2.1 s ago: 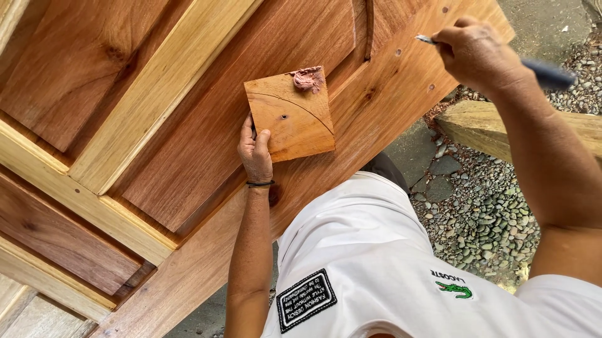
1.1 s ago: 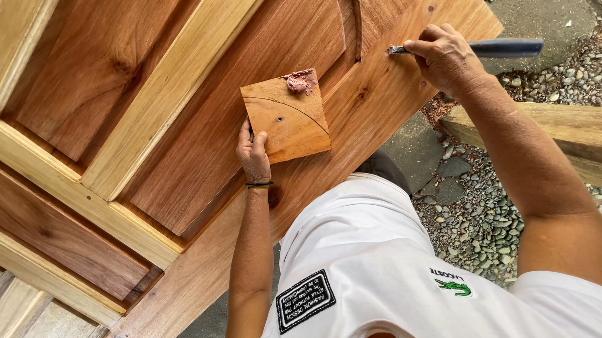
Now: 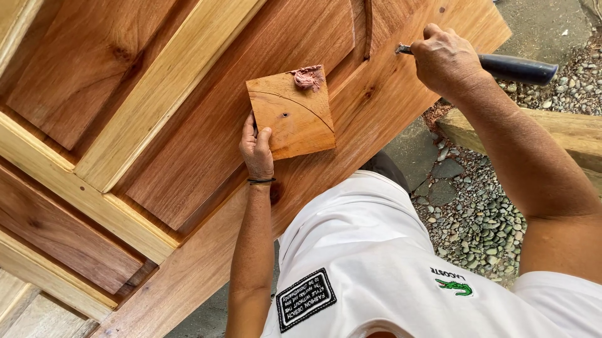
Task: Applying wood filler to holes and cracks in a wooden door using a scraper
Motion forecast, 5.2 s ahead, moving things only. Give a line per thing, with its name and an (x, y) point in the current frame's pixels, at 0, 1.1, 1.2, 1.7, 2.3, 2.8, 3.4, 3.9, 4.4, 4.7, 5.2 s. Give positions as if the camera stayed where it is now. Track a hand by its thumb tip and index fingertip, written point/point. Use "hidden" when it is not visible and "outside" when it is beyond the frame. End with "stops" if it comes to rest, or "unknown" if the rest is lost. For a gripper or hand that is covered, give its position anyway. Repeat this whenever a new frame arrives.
dark-handled metal scraper: (482, 62) (515, 97) (514, 117) (517, 137) (569, 102) (571, 79) (555, 76) (482, 99) (390, 161) (379, 198) (404, 197)
left hand: (267, 130)/(258, 109) (267, 118)/(250, 106) (275, 119)/(251, 104) (430, 147)/(434, 110) (456, 76)/(427, 37) (435, 92)/(392, 70) (434, 121)/(398, 96) (339, 202)/(307, 195) (245, 240)/(213, 235) (191, 220)/(170, 216) (261, 143)/(256, 138)
right hand: (421, 54)/(420, 54) (452, 81)/(455, 93) (456, 95)/(453, 98) (478, 116)/(473, 105) (529, 86)/(520, 76) (551, 69)/(543, 62) (532, 57)/(521, 50) (456, 89)/(448, 82) (371, 148)/(367, 142) (363, 181)/(358, 175) (394, 171)/(388, 174)

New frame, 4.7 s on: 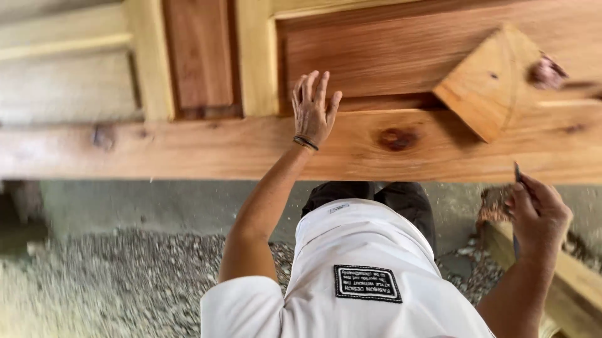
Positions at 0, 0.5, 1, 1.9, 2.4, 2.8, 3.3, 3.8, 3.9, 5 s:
square wooden board with pink filler: (499, 82) (507, 81) (503, 89) (349, 120) (347, 130) (341, 139) (339, 143) (337, 158) (339, 161) (326, 146)
dark-handled metal scraper: (518, 211) (543, 228) (510, 221) (373, 203) (372, 205) (385, 204) (393, 207) (402, 225) (408, 230) (386, 210)
left hand: (338, 93)/(327, 74) (465, 80)/(449, 77) (463, 98)/(447, 96) (319, 144)/(333, 131) (319, 158)/(330, 138) (315, 166)/(331, 143) (309, 166)/(328, 140) (307, 171)/(326, 145) (306, 172)/(329, 145) (300, 141)/(317, 126)
right hand: (518, 186)/(518, 178) (556, 200)/(545, 198) (530, 201)/(523, 192) (373, 181)/(382, 170) (366, 169)/(371, 156) (376, 160)/(380, 149) (379, 161)/(379, 151) (375, 175)/(373, 175) (378, 180)/(376, 173) (369, 172)/(369, 162)

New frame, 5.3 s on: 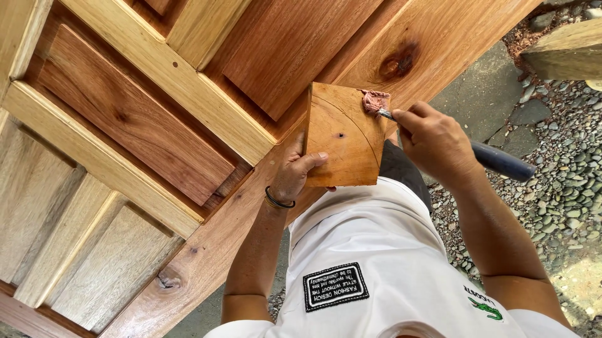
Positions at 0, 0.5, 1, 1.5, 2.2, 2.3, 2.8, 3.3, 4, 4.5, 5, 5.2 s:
square wooden board with pink filler: (346, 134) (352, 135) (289, 94) (274, 87) stops
dark-handled metal scraper: (458, 145) (466, 146) (447, 100) (452, 95) (480, 68) (485, 63) (488, 70) (468, 88) (472, 97) (440, 100) (459, 93) (466, 96)
left hand: (328, 154)/(322, 125) (335, 154)/(329, 124) (271, 110)/(259, 91) (248, 103)/(243, 90) stops
right hand: (401, 126)/(395, 123) (401, 130)/(400, 129) (425, 87)/(418, 79) (415, 75)/(410, 65) (421, 67)/(412, 59) (423, 65)/(414, 58) (422, 69)/(425, 64) (406, 69)/(411, 63) (429, 70)/(424, 66) (422, 70)/(412, 73) (422, 67)/(418, 58) (421, 69)/(419, 61)

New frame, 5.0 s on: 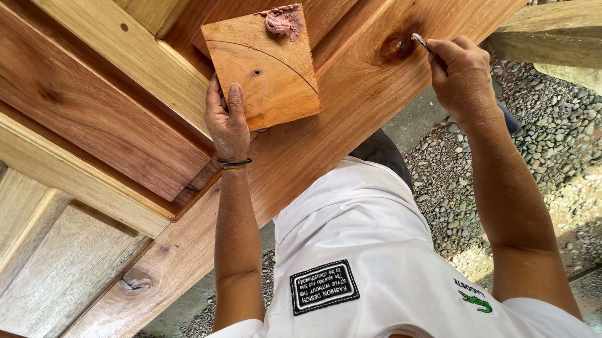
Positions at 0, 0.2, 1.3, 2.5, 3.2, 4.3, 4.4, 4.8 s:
dark-handled metal scraper: (467, 84) (472, 88) (443, 91) (461, 106) (437, 99) (439, 102) (441, 101) (444, 96)
right hand: (430, 53)/(426, 42) (428, 55)/(426, 45) (425, 62)/(420, 58) (417, 72)/(418, 70) (420, 52)/(412, 56) (417, 71)/(415, 67) (416, 72)/(415, 63) (418, 67)/(418, 60)

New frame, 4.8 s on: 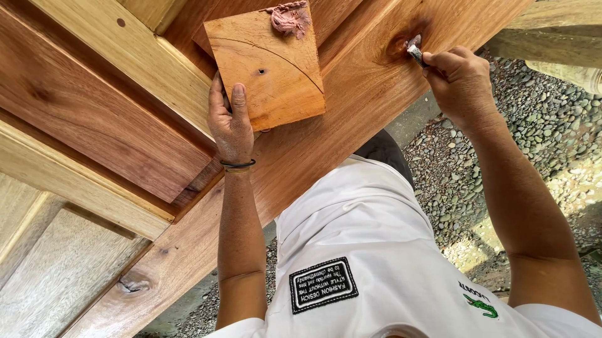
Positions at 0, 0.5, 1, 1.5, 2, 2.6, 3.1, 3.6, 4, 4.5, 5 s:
dark-handled metal scraper: (450, 97) (444, 116) (445, 103) (435, 114) (451, 106) (456, 93) (450, 110) (447, 99) (449, 108) (457, 98) (450, 104)
right hand: (424, 67)/(423, 59) (420, 83)/(417, 78) (426, 56)/(421, 63) (417, 74)/(413, 85) (428, 62)/(424, 63) (429, 63)/(427, 53) (428, 74)/(425, 76) (425, 56)/(419, 61) (419, 75)/(416, 83) (429, 59)/(425, 66) (424, 61)/(421, 64)

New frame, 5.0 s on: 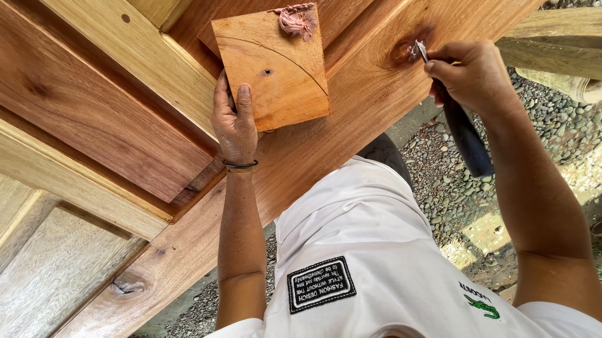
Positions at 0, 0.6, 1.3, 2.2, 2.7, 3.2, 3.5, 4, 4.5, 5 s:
right hand: (429, 66)/(425, 68) (424, 72)/(423, 60) (425, 67)/(420, 68) (420, 78)/(414, 80) (421, 76)/(417, 84) (424, 74)/(422, 70) (424, 70)/(421, 61) (419, 80)/(415, 77) (422, 58)/(416, 67) (418, 74)/(416, 80)

